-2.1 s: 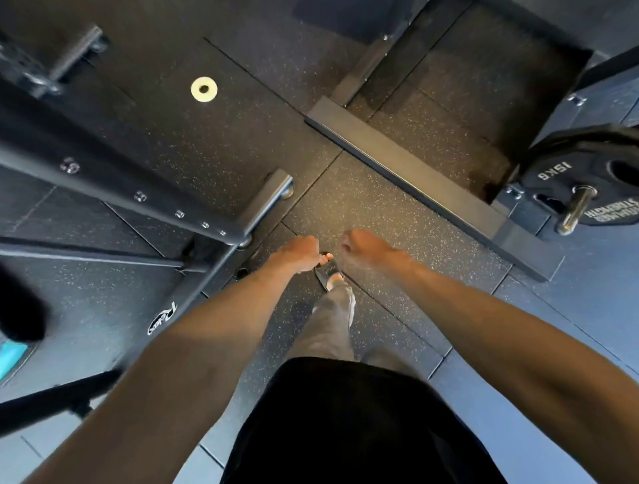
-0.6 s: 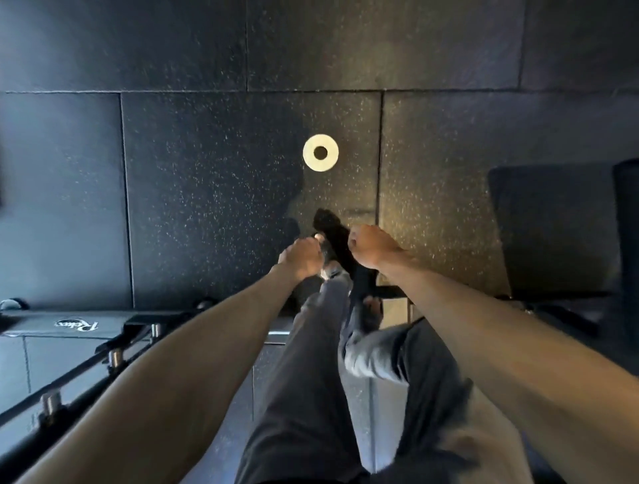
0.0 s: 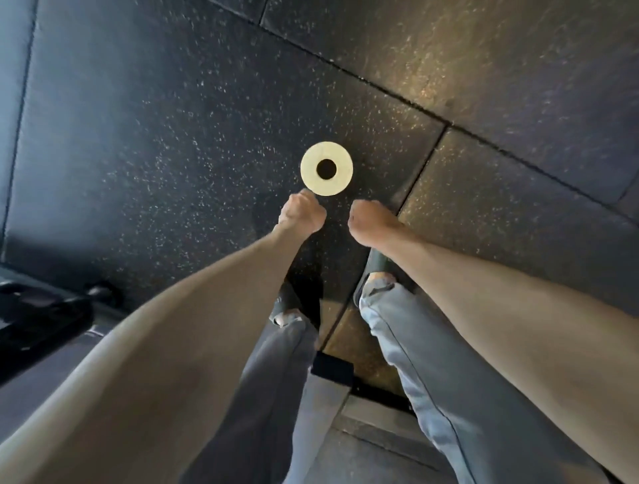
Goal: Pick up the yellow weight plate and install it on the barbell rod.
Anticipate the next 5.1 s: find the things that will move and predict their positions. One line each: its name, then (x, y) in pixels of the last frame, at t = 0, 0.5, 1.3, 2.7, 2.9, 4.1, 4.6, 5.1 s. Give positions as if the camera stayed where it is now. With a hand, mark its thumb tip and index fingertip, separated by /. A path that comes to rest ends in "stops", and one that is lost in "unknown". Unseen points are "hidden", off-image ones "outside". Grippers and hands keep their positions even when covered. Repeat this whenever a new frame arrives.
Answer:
yellow Rogue weight plate: (326, 169) (327, 168) (206, 258) outside outside outside outside outside
left hand: (312, 205)/(307, 201) (320, 168)/(291, 149) (114, 283)/(130, 254) outside outside outside unknown
right hand: (357, 212)/(357, 211) (335, 164)/(355, 147) (244, 252)/(264, 237) outside outside outside outside outside

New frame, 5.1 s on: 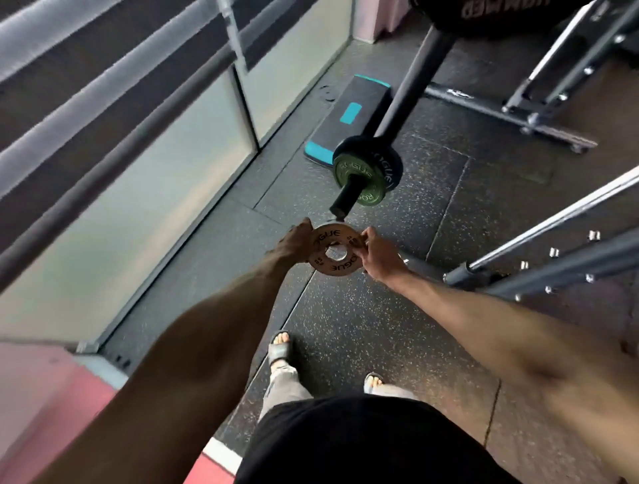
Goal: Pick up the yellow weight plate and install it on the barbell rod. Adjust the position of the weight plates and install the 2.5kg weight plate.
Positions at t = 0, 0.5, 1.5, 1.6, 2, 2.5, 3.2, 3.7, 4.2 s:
yellow Rogue weight plate: (336, 250) (336, 203) (362, 165) (362, 164) (368, 155) stops
black 2.5kg Hammer Strength plate: (504, 12) (504, 12) (504, 12) (504, 12) (504, 12) (504, 12) (504, 12) outside outside
left hand: (320, 247)/(310, 237) (327, 195)/(324, 182) (361, 162)/(352, 174) (362, 161)/(353, 171) (368, 149)/(362, 156) (364, 126)/(360, 138) outside outside outside
right hand: (353, 244)/(358, 241) (360, 204)/(359, 210) (367, 165)/(369, 181) (369, 165)/(371, 178) (379, 151)/(379, 167) (376, 140)/(378, 155) outside outside outside

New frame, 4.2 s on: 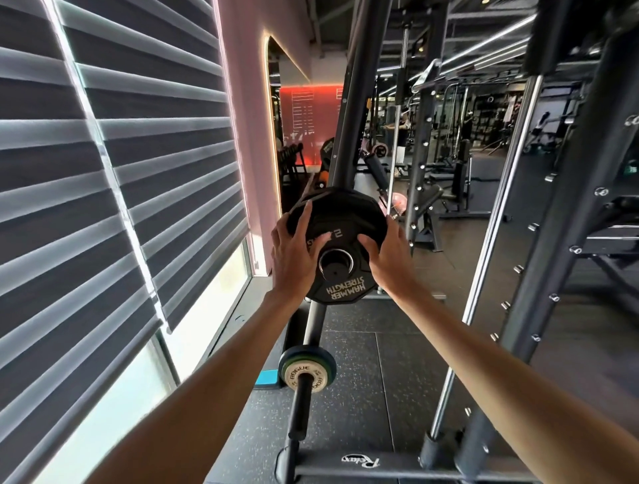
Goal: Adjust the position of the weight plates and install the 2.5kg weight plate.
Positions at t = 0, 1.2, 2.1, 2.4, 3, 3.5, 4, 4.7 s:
black 2.5kg Hammer Strength plate: (336, 261) (338, 261) (336, 261) (335, 260) (336, 257) (335, 255) (318, 261) hidden
left hand: (329, 231)/(308, 204) (333, 228)/(290, 220) (319, 230)/(287, 217) (320, 227)/(289, 214) (316, 238)/(292, 218) (316, 237)/(292, 216) (232, 209)/(230, 213) (146, 318)/(139, 324)
right hand: (359, 234)/(377, 218) (361, 234)/(369, 199) (346, 225)/(366, 204) (347, 224)/(369, 206) (359, 229)/(377, 207) (359, 226)/(374, 205) (259, 182)/(261, 185) (157, 317)/(165, 320)

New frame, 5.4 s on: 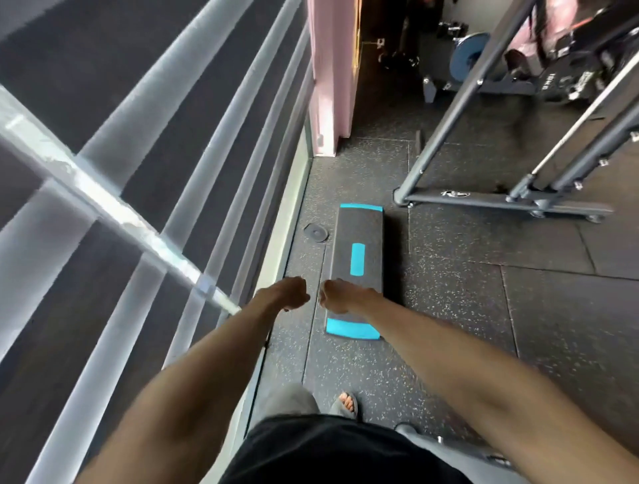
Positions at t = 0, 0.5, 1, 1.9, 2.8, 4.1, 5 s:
left hand: (308, 295)/(299, 298) (335, 156)/(332, 159) (356, 68)/(352, 74) (425, 23)/(420, 29) (488, 32)/(487, 36) (492, 30)/(492, 24) outside/(511, 4)
right hand: (321, 301)/(326, 298) (341, 161)/(344, 165) (364, 72)/(367, 79) (424, 27)/(422, 33) (466, 38)/(465, 46) (476, 45)/(468, 57) (500, 10)/(491, 20)

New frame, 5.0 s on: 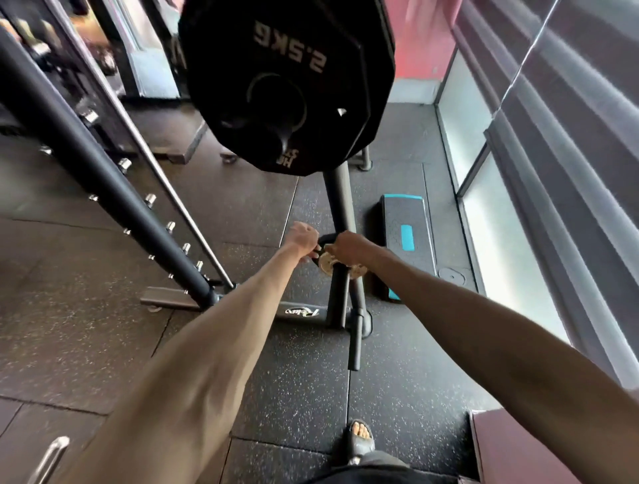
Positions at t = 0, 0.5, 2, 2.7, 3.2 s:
black 2.5kg Hammer Strength plate: (277, 98) (277, 98) (278, 104) (287, 100) (287, 88)
left hand: (313, 235)/(318, 239) (188, 176)/(200, 184) (246, 74)/(193, 15) (256, 70)/(188, 2) (264, 58)/outside
right hand: (331, 248)/(338, 255) (186, 226)/(222, 229) (290, 30)/outside (317, 56)/outside (315, 47)/outside

